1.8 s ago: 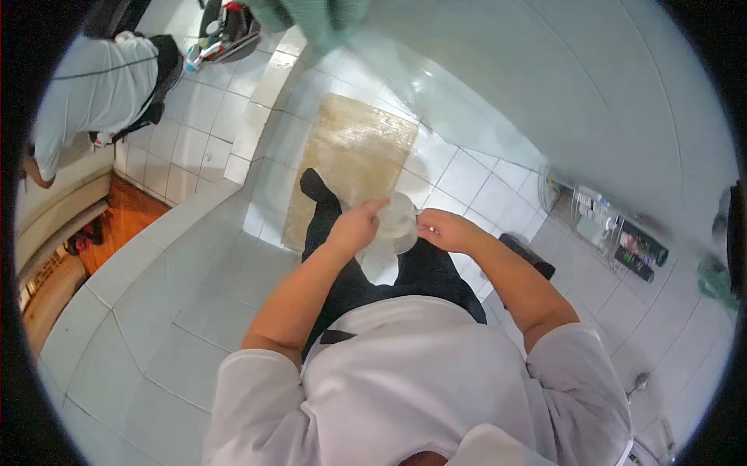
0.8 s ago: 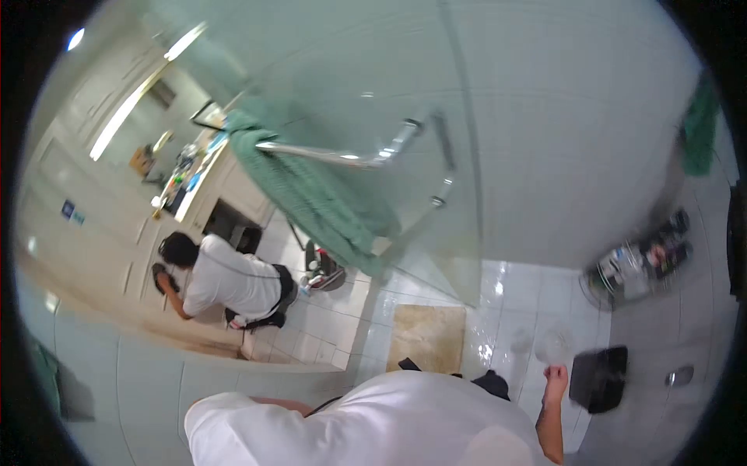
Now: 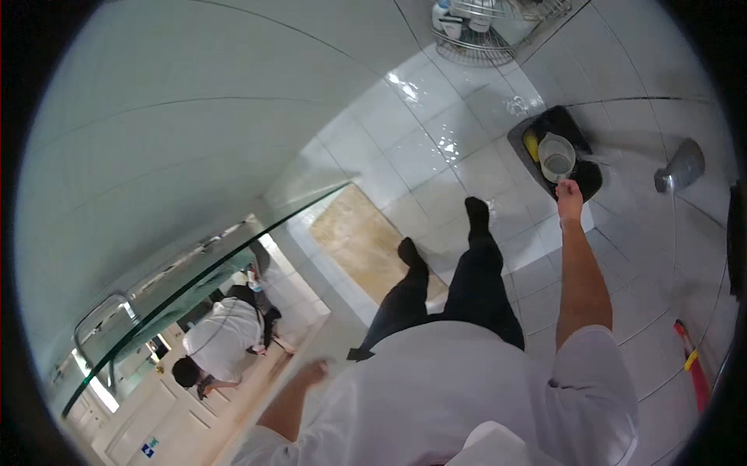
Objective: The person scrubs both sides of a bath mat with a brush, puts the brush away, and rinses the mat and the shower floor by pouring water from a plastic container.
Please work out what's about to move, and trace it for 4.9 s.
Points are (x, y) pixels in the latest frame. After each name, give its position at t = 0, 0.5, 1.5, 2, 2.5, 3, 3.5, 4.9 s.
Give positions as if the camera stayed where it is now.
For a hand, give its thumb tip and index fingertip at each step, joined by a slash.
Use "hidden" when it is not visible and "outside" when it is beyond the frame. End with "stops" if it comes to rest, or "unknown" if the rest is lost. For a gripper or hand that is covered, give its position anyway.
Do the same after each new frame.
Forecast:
beige rubber bath mat: (364, 247) (364, 247) (379, 244) (346, 284) (343, 257) (354, 199) (367, 122) (395, 144)
clear plastic pitcher: (557, 156) (562, 149) (570, 151) (574, 152) (555, 149) (546, 144) (444, 159) (455, 144)
left hand: (321, 351)/(320, 341) (379, 246)/(378, 238) (360, 209)/(359, 202) (328, 286)/(330, 286) (308, 306)/(311, 304) (318, 193)/(317, 190) (361, 155)/(356, 153) (396, 185)/(399, 184)
right hand: (557, 180)/(557, 180) (558, 149)/(560, 146) (566, 134)/(567, 135) (583, 166)/(579, 168) (575, 170)/(572, 172) (565, 166)/(562, 171) (460, 167)/(464, 162) (465, 157)/(468, 157)

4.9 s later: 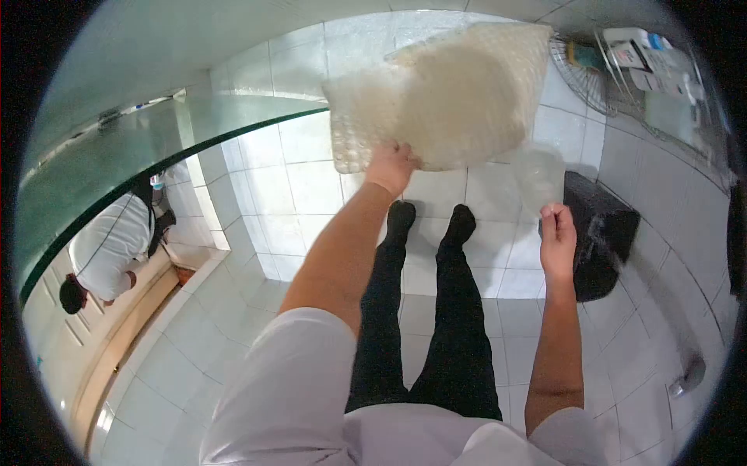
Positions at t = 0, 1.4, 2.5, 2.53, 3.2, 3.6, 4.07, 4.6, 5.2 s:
beige rubber bath mat: (441, 103) (435, 105) (480, 121) (479, 121) (502, 113) (484, 82) (492, 75) outside (476, 129)
clear plastic pitcher: (540, 181) (396, 159) (589, 219) (588, 221) (582, 201) (577, 207) (531, 193) (560, 256) (578, 272)
left hand: (412, 159)/(414, 158) (361, 148)/(357, 151) (437, 118)/(428, 105) (435, 118)/(426, 105) (468, 79)/(453, 67) outside outside unknown
right hand: (544, 208)/(544, 208) (402, 169)/(407, 168) (576, 219)/(575, 218) (578, 219)/(575, 217) (601, 238)/(599, 233) (585, 241)/(577, 238) (546, 225)/(545, 223) (561, 284)/(558, 281) (578, 303)/(571, 299)

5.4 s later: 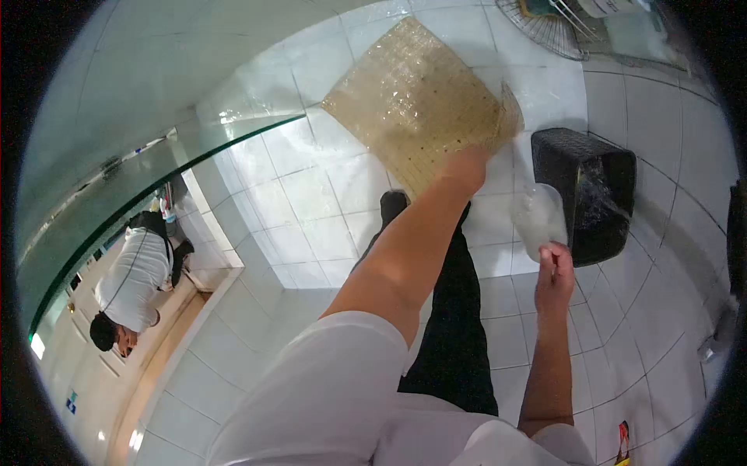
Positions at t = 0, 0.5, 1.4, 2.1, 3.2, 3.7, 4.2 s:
beige rubber bath mat: (418, 105) (431, 86) (417, 108) (561, 152) (347, 61) (339, 70) (339, 73)
clear plastic pitcher: (540, 219) (562, 185) (583, 176) (621, 233) (439, 53) (389, 86) (498, 170)
left hand: (475, 155)/(477, 151) (441, 104)/(438, 98) (358, 163)/(362, 172) (421, 131)/(269, 139) (261, 18)/(264, 11) (249, 38)/(253, 32) (237, 29)/(243, 21)
right hand: (545, 248)/(545, 246) (588, 229)/(584, 230) (576, 173)/(573, 171) (623, 267)/(619, 268) (478, 99)/(478, 101) (416, 106)/(427, 108) (499, 183)/(501, 182)

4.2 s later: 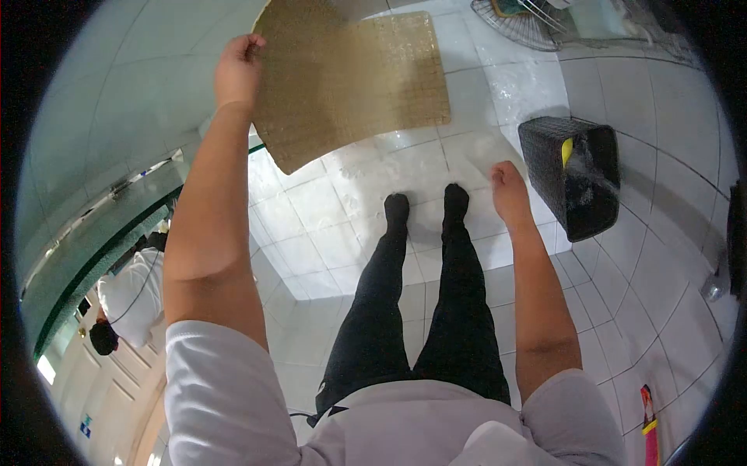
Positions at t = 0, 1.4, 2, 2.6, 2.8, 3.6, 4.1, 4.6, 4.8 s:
beige rubber bath mat: (344, 82) (184, 422) (238, 402) (262, 347) (262, 341) (271, 319) (252, 320) (257, 320) (259, 320)
clear plastic pitcher: (490, 155) (600, 223) (586, 218) (601, 305) (611, 287) (659, 356) hidden hidden hidden
left hand: (253, 45)/(258, 39) (172, 426)/(153, 420) (225, 417)/(214, 408) (238, 389)/(231, 379) (235, 387)/(225, 377) (221, 369)/(216, 358) (224, 352)/(216, 340) unknown
right hand: (492, 166)/(494, 166) (605, 229)/(610, 227) (592, 228)/(601, 225) (619, 295)/(626, 292) (635, 280)/(639, 277) (682, 366)/(691, 360) unknown

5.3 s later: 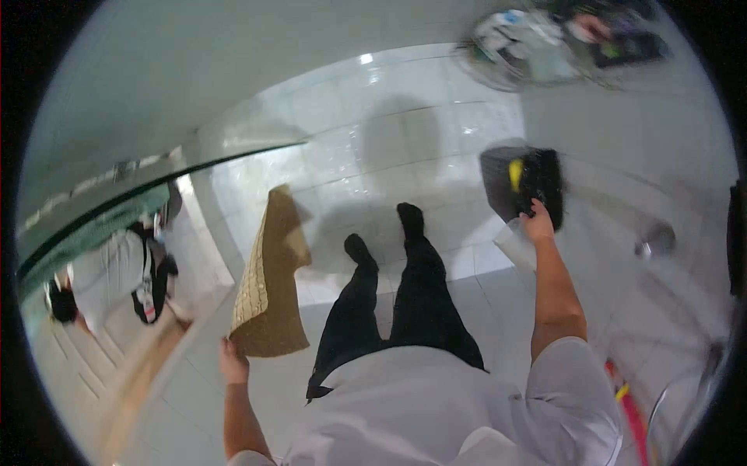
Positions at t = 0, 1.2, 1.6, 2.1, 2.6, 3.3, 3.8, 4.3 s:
beige rubber bath mat: (272, 280) (259, 309) (259, 335) (262, 341) (263, 323) stops
clear plastic pitcher: (517, 242) (335, 212) (263, 252) (227, 268) (247, 239) (237, 246) stops
black plastic bin: (524, 186) (399, 146) (327, 163) (313, 168) stops
yellow scrub sponge: (516, 175) (516, 175) (516, 175) (516, 175) (516, 175) (358, 135) (354, 120) (367, 116)
left hand: (235, 346)/(234, 337) (254, 370)/(248, 362) (263, 383)/(255, 376) (273, 376)/(266, 369) (278, 363)/(273, 355) stops
right hand: (525, 209)/(536, 195) (356, 174)/(359, 174) (290, 206)/(293, 205) (258, 202)/(258, 191) (294, 181)/(284, 162) (279, 185)/(275, 178) (263, 178)/(267, 179) (269, 179)/(270, 182)

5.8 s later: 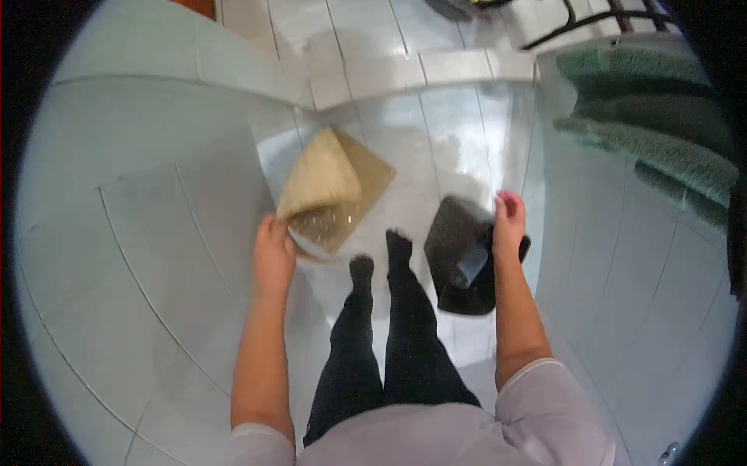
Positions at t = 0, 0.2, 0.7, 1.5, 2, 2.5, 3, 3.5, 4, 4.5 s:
beige rubber bath mat: (333, 190) (341, 196) (339, 209) (327, 234) (322, 273) (321, 277) (335, 271) (333, 263) (332, 265) (339, 241)
clear plastic pitcher: (470, 266) (470, 266) (483, 245) (470, 274) (362, 218) (288, 206) (285, 202) (374, 188) (462, 293) (468, 278)
left hand: (284, 234)/(284, 213) (298, 220)/(299, 195) (295, 256)/(303, 235) (301, 312)/(311, 300) (336, 342)/(350, 334) (340, 337)/(351, 326) (341, 337)/(355, 324) (333, 334)/(346, 322) (314, 336)/(327, 320) (309, 328)/(317, 307)
right hand: (497, 197)/(504, 190) (490, 269)/(507, 269) (470, 258)/(480, 242) (500, 282)/(504, 272) (432, 196)/(433, 178) (333, 174)/(343, 173) (325, 178)/(324, 183) (418, 175)/(410, 175) (495, 286)/(500, 282) (461, 258)/(471, 247)

